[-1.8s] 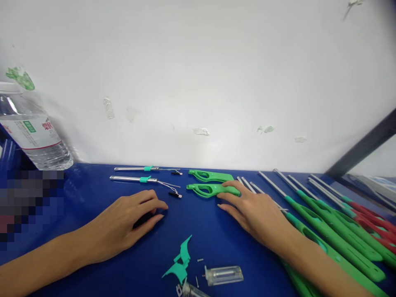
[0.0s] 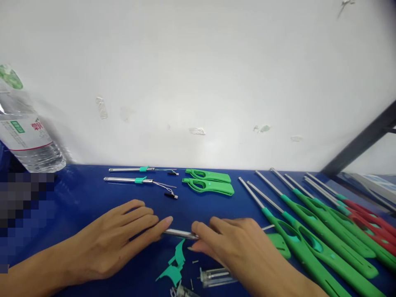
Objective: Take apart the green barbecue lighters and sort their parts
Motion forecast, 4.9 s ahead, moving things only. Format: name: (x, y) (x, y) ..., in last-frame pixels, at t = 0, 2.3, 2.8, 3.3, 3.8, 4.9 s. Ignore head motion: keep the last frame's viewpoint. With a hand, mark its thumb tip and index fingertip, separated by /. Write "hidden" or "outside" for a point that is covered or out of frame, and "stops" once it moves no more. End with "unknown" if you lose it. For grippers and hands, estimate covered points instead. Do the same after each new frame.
green barbecue lighter body: (254, 240) hidden hidden (182, 217) stops
small red and purple screwdriver: hidden (249, 186) (232, 193) stops
right hand: (187, 249)/(200, 243) (234, 175)/(235, 164) (222, 185)/(223, 185) (224, 182)/(227, 180) (223, 186)/(225, 182) (234, 173)/(229, 178)

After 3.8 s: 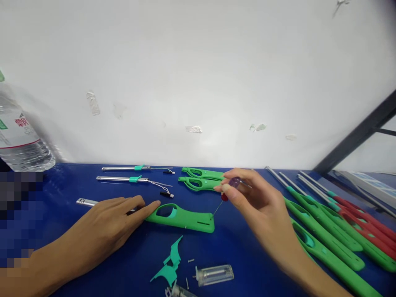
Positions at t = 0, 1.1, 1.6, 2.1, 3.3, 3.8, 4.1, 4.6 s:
left hand: (155, 220)/(167, 198) (140, 212)/(160, 204) stops
right hand: (218, 184)/(221, 180) (230, 171)/(224, 176) (225, 178)/(226, 186) (224, 175)/(223, 176) (229, 178)/(221, 174) (223, 181)/(220, 171) (217, 184)/(225, 179) (233, 171)/(225, 173)

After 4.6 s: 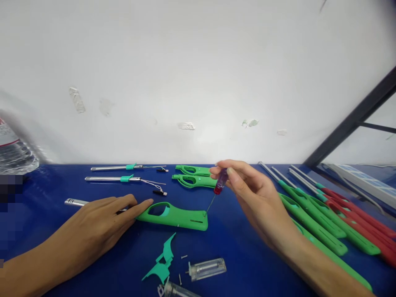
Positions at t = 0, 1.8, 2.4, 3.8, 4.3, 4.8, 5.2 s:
small red and purple screwdriver: (218, 189) (226, 207) (219, 206) (220, 206) (218, 219) (219, 216) (220, 214)
small silver screw: hidden (206, 213) (203, 212) (204, 214) (198, 237) hidden hidden
right hand: (223, 166)/(216, 169) (210, 205)/(203, 217) (205, 211)/(201, 216) (205, 211)/(203, 217) (194, 230)/(195, 236) (191, 221)/(193, 207) (193, 230)/(195, 222)

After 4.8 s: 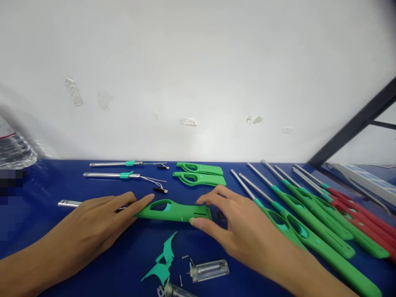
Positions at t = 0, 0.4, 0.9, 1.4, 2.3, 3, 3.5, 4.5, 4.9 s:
green barbecue lighter body: (172, 211) (177, 214) (185, 207) (185, 217) (181, 218) (179, 219) (180, 219) (180, 218) (180, 215)
green casing half: hidden hidden hidden hidden hidden hidden hidden (183, 206) (196, 204)
right hand: (192, 221)/(194, 206) (194, 230)/(197, 221) (200, 209)/(196, 201) (194, 221)/(190, 209) (188, 226)/(185, 214) (188, 227)/(184, 215) (186, 228)/(182, 212) (190, 213)/(185, 202) (202, 209)/(199, 201)

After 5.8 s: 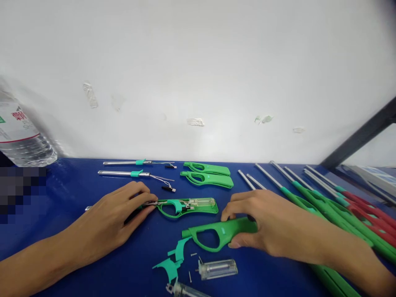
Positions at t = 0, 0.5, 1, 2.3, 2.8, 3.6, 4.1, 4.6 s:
green barbecue lighter body: (187, 207) (189, 215) (182, 222) (177, 221) (179, 217) (176, 219) (173, 220) (171, 222)
green casing half: (222, 233) (209, 252) stops
teal lighter trigger: (176, 206) (176, 206) (167, 219) (147, 241) stops
clear fuel tank: (201, 203) (201, 203) (194, 218) (183, 219) (180, 230) (181, 233) (177, 238) (209, 206)
metal nozzle tube with wires: hidden hidden (101, 211) hidden (114, 206) (109, 207) stops
left hand: (155, 207)/(159, 203) (154, 206)/(163, 208) (148, 210)/(159, 212) unknown
right hand: (228, 244)/(220, 227) (213, 206)/(207, 202) (197, 219)/(197, 220) (196, 226)/(193, 221) (189, 237)/(187, 230) (185, 239)/(185, 233) (186, 241)/(184, 236) (212, 202)/(211, 206)

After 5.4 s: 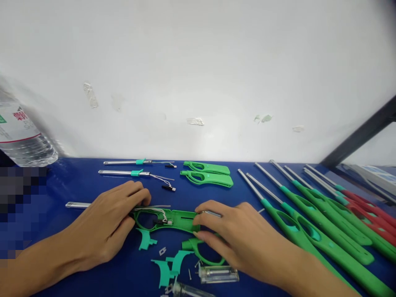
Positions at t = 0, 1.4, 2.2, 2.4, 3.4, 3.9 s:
green barbecue lighter body: (172, 220) (181, 221) (175, 218) stops
metal nozzle tube with wires: (113, 206) (125, 205) (120, 197) (121, 197) (128, 182) (129, 181)
left hand: (132, 207)/(146, 213) (146, 202)/(144, 216) (144, 191)/(150, 198) (146, 193)/(152, 195) (138, 184)/(143, 184) (137, 185)/(142, 183)
right hand: (194, 232)/(193, 231) (200, 231)/(202, 231) (202, 231)/(201, 232) (202, 230)/(200, 232) (201, 230)/(200, 232) (196, 224)/(198, 224)

